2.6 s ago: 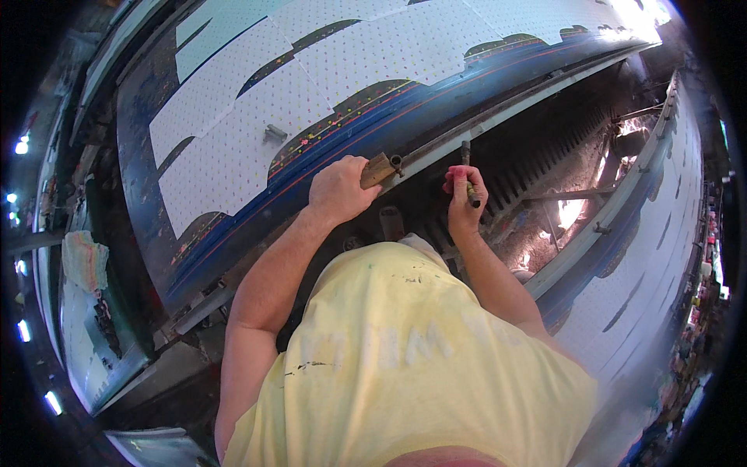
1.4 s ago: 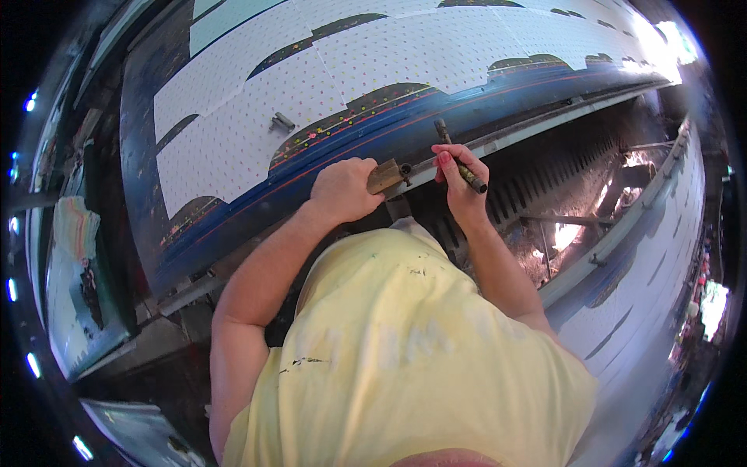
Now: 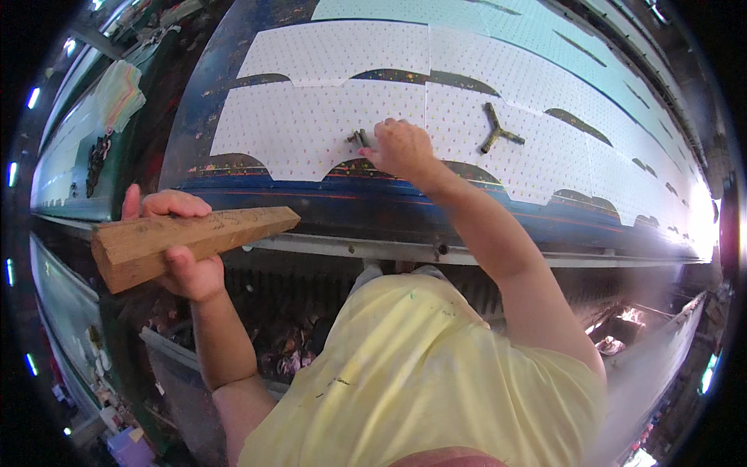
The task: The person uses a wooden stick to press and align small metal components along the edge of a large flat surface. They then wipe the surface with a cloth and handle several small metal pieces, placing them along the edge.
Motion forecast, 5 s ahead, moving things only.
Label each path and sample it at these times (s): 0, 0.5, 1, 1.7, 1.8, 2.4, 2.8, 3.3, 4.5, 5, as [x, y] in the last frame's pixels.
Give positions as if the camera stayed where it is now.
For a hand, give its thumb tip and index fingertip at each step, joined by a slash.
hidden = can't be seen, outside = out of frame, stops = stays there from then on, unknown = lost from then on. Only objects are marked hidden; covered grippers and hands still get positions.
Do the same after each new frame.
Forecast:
wooden stick: [193, 239] [204, 168] [532, 201] [518, 256] [518, 257] [567, 255] [519, 257] stops
Y-shaped socket wrench: [497, 130] [497, 130] [497, 130] [497, 130] [497, 130] [497, 130] [497, 130] [497, 130] [484, 128] [601, 183]
small metal tube stop with bolt: [360, 139] [398, 141] [601, 225] [592, 260] [592, 261] [589, 256] [582, 264] [576, 260] hidden hidden
left hand: [176, 257]/[141, 182] [258, 194]/[251, 167] [517, 219]/[516, 187] [515, 270]/[523, 245] [515, 270]/[523, 245] [548, 263]/[572, 234] [566, 261]/[586, 249] [564, 259]/[578, 252] [569, 260]/[583, 253] [568, 265]/[579, 255]
right hand: [365, 152]/[383, 142] [402, 150]/[408, 142] [591, 227]/[599, 218] [579, 267]/[587, 253] [579, 267]/[587, 253] [576, 260]/[583, 245] [564, 267]/[576, 256] [560, 260]/[559, 261] [490, 134]/[480, 124] [587, 182]/[590, 169]

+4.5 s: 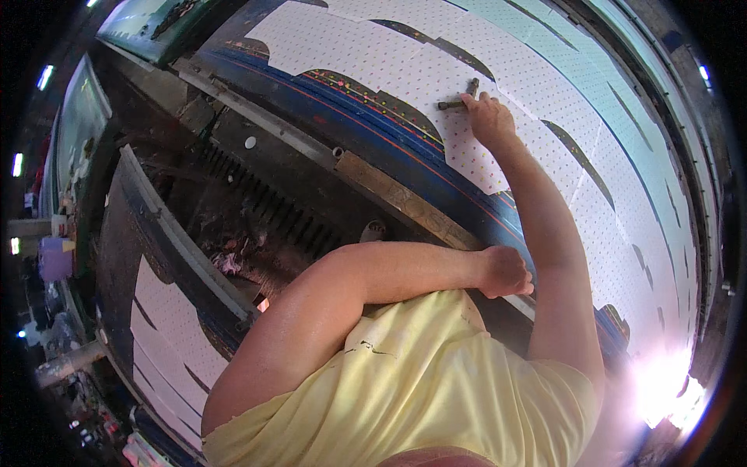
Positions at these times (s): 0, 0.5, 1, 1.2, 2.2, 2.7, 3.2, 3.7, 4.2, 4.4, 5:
wooden stick: [406, 202] [406, 202] hidden hidden hidden hidden hidden hidden hidden hidden [507, 275]
Y-shaped socket wrench: [465, 100] [568, 197] [504, 327] [500, 320] [502, 319] [503, 325] [506, 316] [504, 317] [506, 321] [509, 321] [531, 349]
left hand: [501, 286]/[521, 289] [495, 290]/[515, 289] [501, 279]/[514, 280] [502, 280]/[516, 281] [492, 280]/[510, 283] [497, 280]/[518, 284] [501, 285]/[515, 288] [515, 291]/[509, 285] [515, 292]/[508, 288] [514, 290]/[509, 286] [487, 279]/[499, 263]
right hand: [473, 114]/[469, 102] [555, 200]/[563, 186] [494, 317]/[504, 315] [489, 313]/[497, 311] [497, 309]/[482, 298] [477, 311]/[491, 309] [479, 305]/[493, 304] [480, 303]/[486, 305] [485, 306]/[473, 302] [486, 304]/[474, 298] [514, 328]/[525, 329]

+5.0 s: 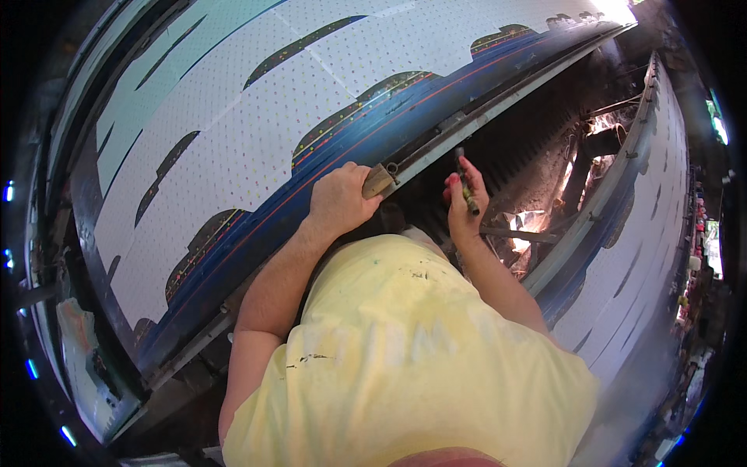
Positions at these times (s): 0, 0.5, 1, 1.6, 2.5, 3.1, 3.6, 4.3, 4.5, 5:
wooden stick: [375, 182] [371, 182] [367, 185] [310, 136] [381, 63] stops
Y-shaped socket wrench: [465, 182] [441, 176] [477, 152] [509, 100] [421, 50] [339, 110] [339, 110] [339, 110] [339, 110] hidden
left hand: [380, 197]/[369, 178] [377, 199]/[366, 178] [373, 203]/[365, 178] [402, 162]/[419, 133] [299, 190]/[287, 156] [175, 354]/[136, 307] unknown
right hand: [451, 175]/[458, 160] [418, 178]/[411, 188] [454, 161]/[448, 168] [487, 108]/[484, 105] [440, 65]/[422, 46] [285, 153]/[256, 143] [250, 198]/[225, 197] [275, 193]/[250, 191] [259, 199]/[235, 196] [188, 265]/[170, 269]

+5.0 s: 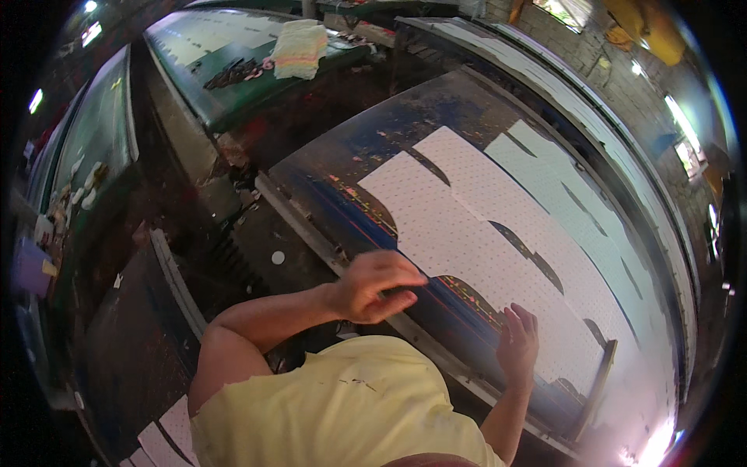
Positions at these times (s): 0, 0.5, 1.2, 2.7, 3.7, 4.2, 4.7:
left hand: [413, 302]/[422, 284] [406, 342]/[418, 332] [332, 205]/[342, 191] [270, 105]/[279, 98] [359, 41]/[365, 39] [384, 30]/[388, 29] [400, 32]/[401, 31]
right hand: [508, 328]/[507, 310] [488, 320]/[490, 304] [391, 252]/[388, 231] [355, 156]/[365, 144] [430, 60]/[433, 51] [469, 3]/outside outside

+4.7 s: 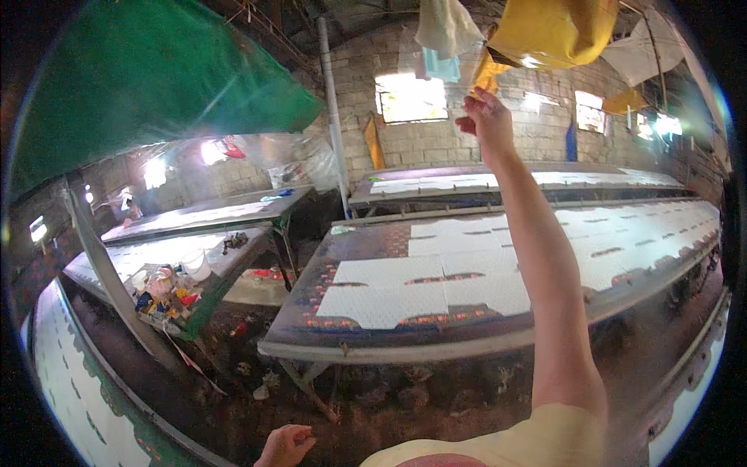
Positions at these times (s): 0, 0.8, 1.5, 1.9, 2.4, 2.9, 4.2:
white towel: [447, 26] [448, 44] [525, 234] [515, 230] [393, 280] [409, 273] [345, 369]
left hand: [314, 438]/[309, 428] [314, 391]/[309, 382] [405, 285]/[402, 274] [454, 370]/[477, 339] [372, 335]/[380, 297] [350, 373]/[358, 367] [383, 379]/[408, 371]
right hand: [467, 103]/[476, 89] [451, 64]/[449, 69] [559, 209]/[562, 176] [547, 232]/[544, 196] [433, 289]/[418, 262] [506, 258]/[484, 228] [414, 385]/[388, 378]

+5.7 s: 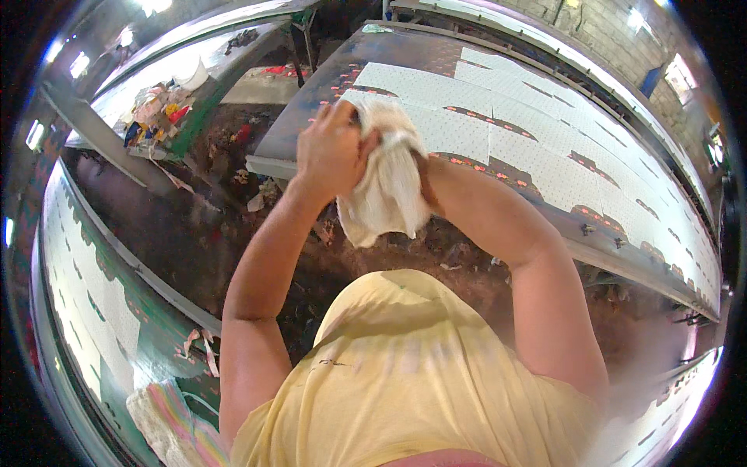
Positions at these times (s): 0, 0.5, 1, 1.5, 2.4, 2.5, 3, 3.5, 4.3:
white towel: [383, 175] [415, 177] [292, 293] [390, 186] [490, 277] [514, 337] [353, 281] [452, 283] [414, 330]
left hand: [370, 137]/[350, 138] [414, 102]/[399, 121] [491, 188]/[487, 181] [448, 164]/[446, 155] [372, 310]/[411, 312] [374, 336]/[416, 340] [384, 368]/[427, 375] [460, 433]/[498, 435] [498, 448]/[543, 443]
right hand: [328, 163]/[315, 148] [398, 231]/[383, 197] [248, 320]/[267, 307] [405, 165]/[399, 150] [551, 193]/[526, 155] [523, 176]/[503, 156] [464, 176]/[453, 167] [469, 185]/[460, 177] [481, 196]/[472, 189]

